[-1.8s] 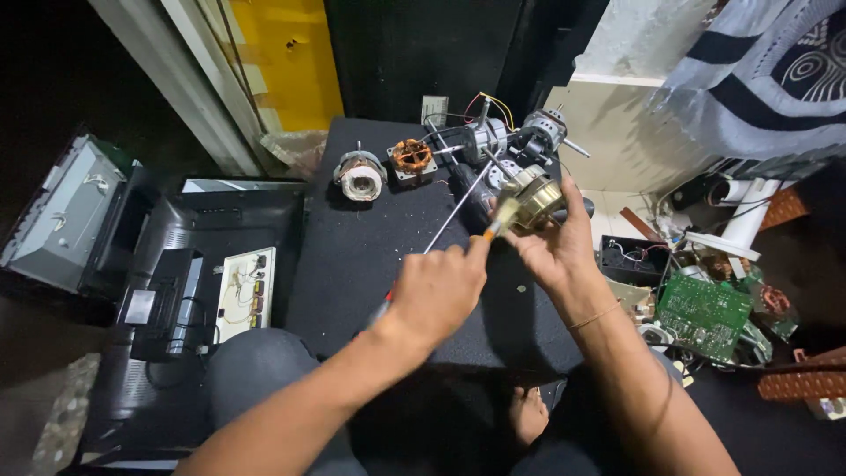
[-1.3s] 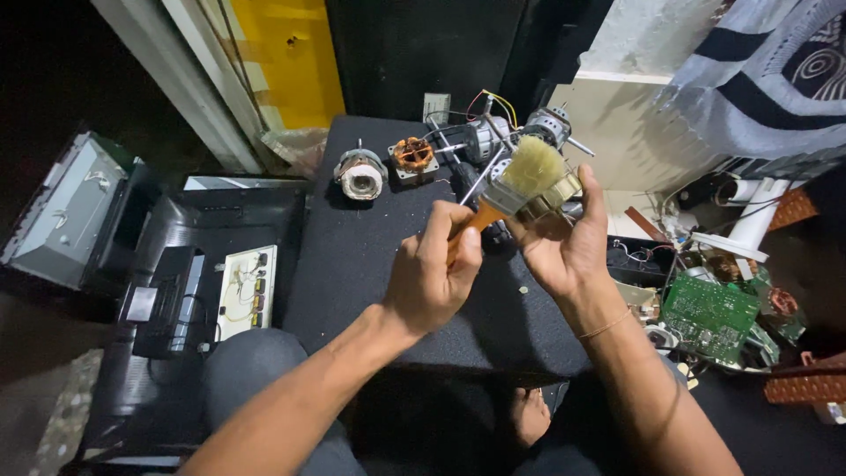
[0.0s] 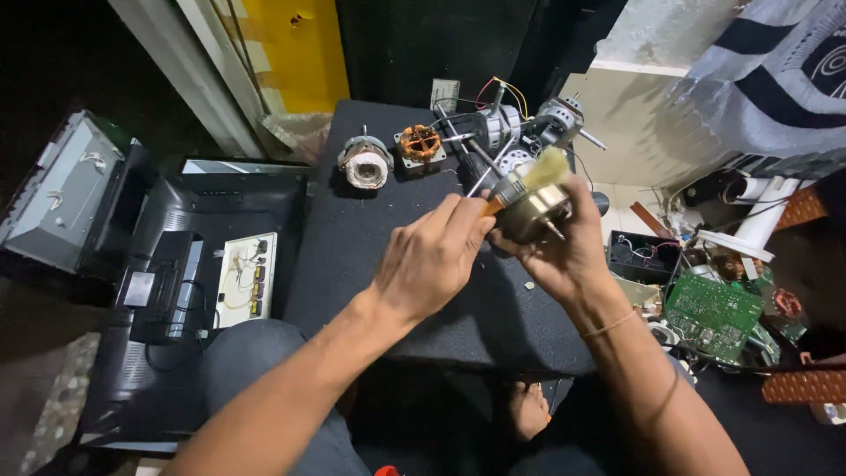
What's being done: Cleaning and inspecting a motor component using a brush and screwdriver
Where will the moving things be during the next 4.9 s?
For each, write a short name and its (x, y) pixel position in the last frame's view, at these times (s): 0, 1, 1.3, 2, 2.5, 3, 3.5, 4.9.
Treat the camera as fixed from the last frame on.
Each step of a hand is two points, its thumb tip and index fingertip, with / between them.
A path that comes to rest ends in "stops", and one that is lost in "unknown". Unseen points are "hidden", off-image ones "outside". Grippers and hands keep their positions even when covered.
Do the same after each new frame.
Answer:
orange-handled paintbrush: (502, 198) (505, 205) (482, 209) (491, 195) (500, 231) (508, 228) (508, 218) (453, 192)
brass and silver motor: (534, 209) (545, 197) (562, 185) (549, 198) (572, 193) (560, 199) (566, 204) (504, 207)
left hand: (494, 218)/(483, 209) (490, 223)/(478, 227) (470, 224)/(453, 234) (480, 217)/(478, 200) (482, 246)/(482, 242) (496, 250)/(493, 234) (495, 239)/(489, 230) (491, 243)/(461, 214)
right hand: (565, 166)/(529, 182) (577, 157)/(533, 170) (607, 157)/(552, 166) (588, 158)/(530, 167) (608, 166)/(542, 169) (588, 172)/(524, 178) (603, 164)/(563, 167) (543, 170)/(493, 196)

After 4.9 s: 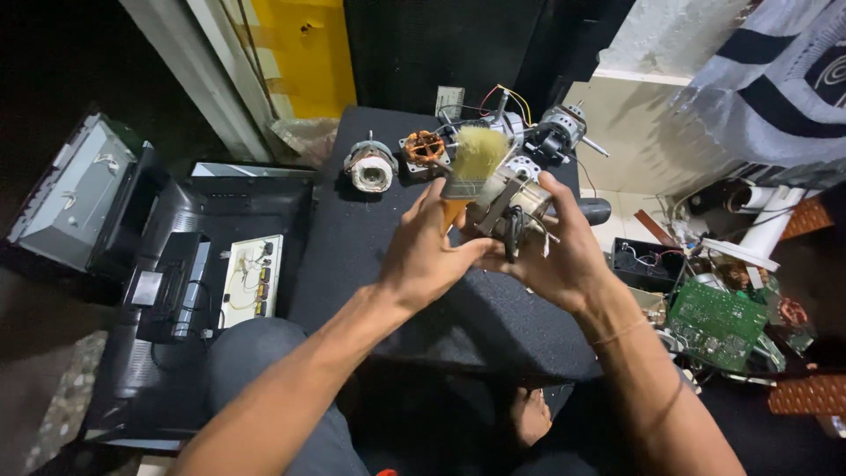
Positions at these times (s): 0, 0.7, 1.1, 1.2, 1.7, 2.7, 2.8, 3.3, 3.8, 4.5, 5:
orange-handled paintbrush: (460, 193) (485, 208) (488, 207) (488, 210) (473, 213) (479, 202) (489, 211) (446, 209) (457, 186) (470, 202) (491, 211)
brass and silver motor: (510, 209) (524, 203) (521, 202) (522, 202) (544, 195) (540, 193) (532, 195) (553, 188) (527, 204) (507, 209) (523, 202)
left hand: (497, 244)/(467, 216) (482, 217)/(452, 229) (490, 216)/(460, 223) (488, 223)/(459, 225) (470, 224)/(442, 229) (485, 213)/(456, 217) (493, 223)/(464, 224) (452, 221)/(425, 232) (485, 216)/(456, 228) (483, 214)/(455, 223) (493, 224)/(467, 224)
right hand: (549, 173)/(498, 198) (546, 170)/(515, 203) (548, 173)/(524, 205) (546, 169)/(523, 206) (577, 168)/(535, 190) (571, 161)/(525, 189) (558, 165)/(519, 185) (590, 165)/(525, 190) (564, 168)/(493, 209) (538, 179)/(503, 203) (552, 170)/(521, 190)

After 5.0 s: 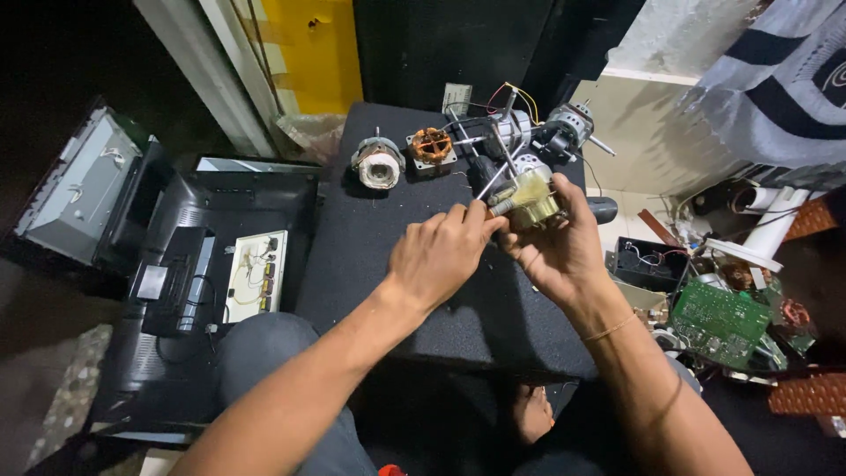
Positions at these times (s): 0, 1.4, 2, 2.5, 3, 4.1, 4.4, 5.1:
orange-handled paintbrush: (498, 209) (501, 219) (497, 218) (444, 204) (454, 183) (495, 220) (492, 230) (491, 226)
brass and silver motor: (530, 201) (537, 200) (547, 195) (562, 189) (520, 212) stops
left hand: (500, 222)/(474, 222) (498, 230)/(473, 227) (495, 230)/(470, 227) (444, 219)/(417, 222) (514, 218)/(475, 233) (500, 229)/(473, 230) (494, 239)/(471, 243) (497, 232)/(471, 237)
right hand: (560, 169)/(528, 189) (569, 169)/(531, 192) (576, 166)/(535, 186) (600, 163)/(539, 178) (559, 177)/(495, 208) (545, 173)/(520, 193) (553, 167)/(531, 187) (545, 169)/(527, 188)

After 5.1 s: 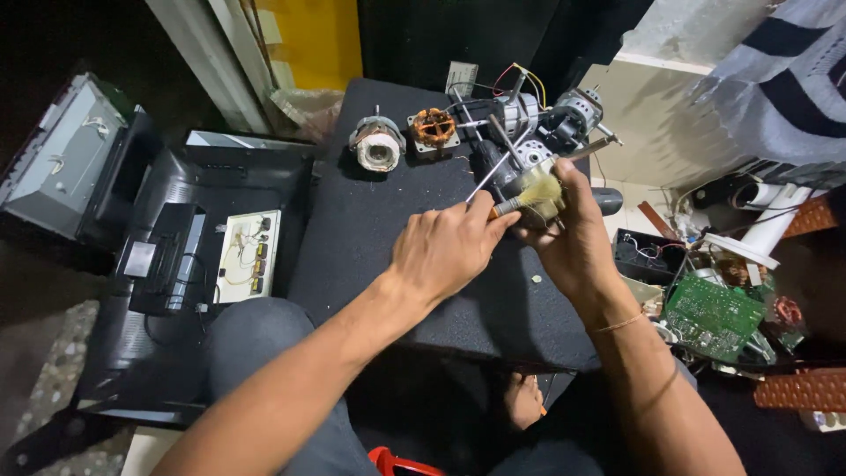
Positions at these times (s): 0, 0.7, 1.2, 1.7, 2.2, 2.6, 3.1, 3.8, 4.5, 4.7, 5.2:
orange-handled paintbrush: (502, 209) (490, 184) (507, 204) (509, 207) (499, 206) (509, 208) (494, 201) (497, 207) (481, 203) (500, 192) (505, 202)
brass and silver motor: (539, 196) (583, 178) (575, 178) (556, 189) (567, 183) (568, 183) (574, 182) (569, 187) (591, 185) (589, 184) (572, 185)
left hand: (509, 216)/(480, 220) (504, 196)/(471, 201) (515, 214)/(485, 209) (518, 215)/(481, 209) (494, 215)/(472, 217) (520, 217)/(481, 214) (502, 207)/(476, 208) (491, 220)/(473, 211) (483, 213)/(460, 212) (514, 201)/(481, 208) (513, 213)/(484, 203)
right hand: (564, 152)/(541, 171) (641, 142)/(566, 157) (629, 138)/(543, 164) (609, 151)/(541, 170) (615, 146)/(549, 165) (617, 149)/(551, 165) (624, 146)/(549, 170) (618, 152)/(552, 174) (652, 153)/(554, 169) (649, 151)/(552, 169) (619, 151)/(553, 164)

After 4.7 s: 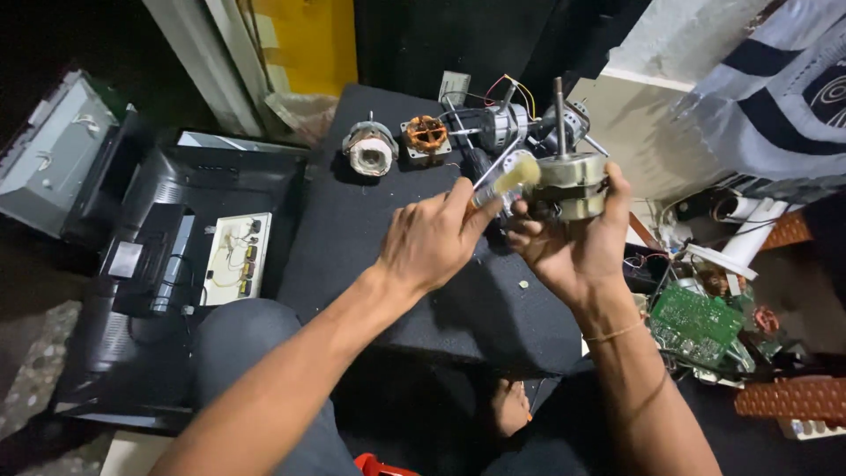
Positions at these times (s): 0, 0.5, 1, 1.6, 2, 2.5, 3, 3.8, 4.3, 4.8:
orange-handled paintbrush: (482, 197) (489, 207) (462, 172) (446, 192) (442, 192) (503, 219) (496, 219) (497, 211) (494, 222) (497, 212)
brass and silver motor: (567, 188) (552, 190) (539, 200) (500, 210) (500, 202) (523, 198) (522, 199) (534, 195) (547, 190) (538, 195)
left hand: (496, 205)/(466, 212) (496, 218)/(469, 208) (505, 192)/(481, 189) (482, 174)/(476, 216) (462, 177)/(465, 216) (511, 232)/(488, 239) (503, 230)/(481, 229) (506, 220)/(483, 226) (495, 236)/(473, 235) (508, 222)/(484, 224)
right hand: (622, 156)/(532, 174) (594, 156)/(534, 170) (594, 160)/(505, 185) (538, 182)/(491, 219) (488, 208)/(506, 179) (556, 177)/(536, 187) (549, 174)/(537, 183) (555, 167)/(544, 175) (566, 165)/(555, 173) (557, 168)/(547, 176)

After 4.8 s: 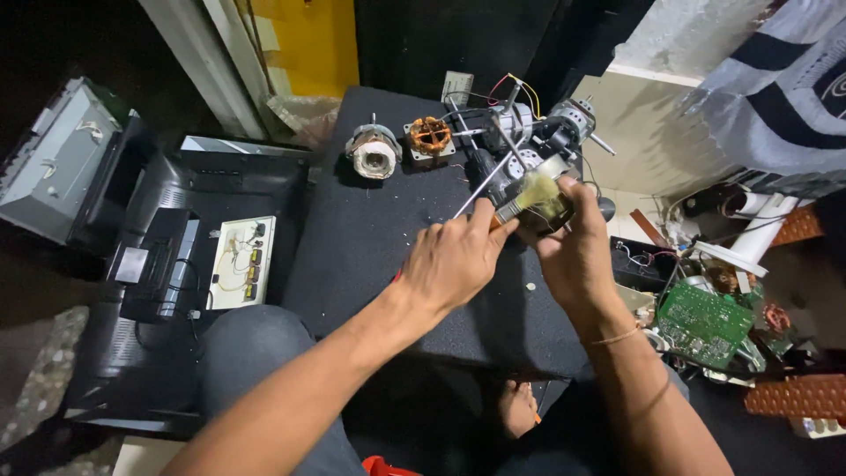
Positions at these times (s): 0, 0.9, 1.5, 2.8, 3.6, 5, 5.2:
orange-handled paintbrush: (504, 214) (465, 182) (472, 181) (494, 221) (495, 225) (494, 233) (514, 248)
brass and silver motor: (545, 197) (564, 192) (524, 205) (555, 194) (547, 198) (540, 201) (566, 191)
left hand: (515, 224)/(490, 226) (481, 189)/(456, 204) (494, 201)/(502, 198) (497, 232)/(471, 232) (497, 234)/(468, 239) (495, 246)/(467, 258) (514, 259)/(485, 268)
right hand: (565, 171)/(554, 178) (610, 168)/(560, 177) (580, 166)/(512, 191) (589, 160)/(558, 182) (576, 164)/(552, 184) (580, 175)/(555, 183) (606, 163)/(571, 172)

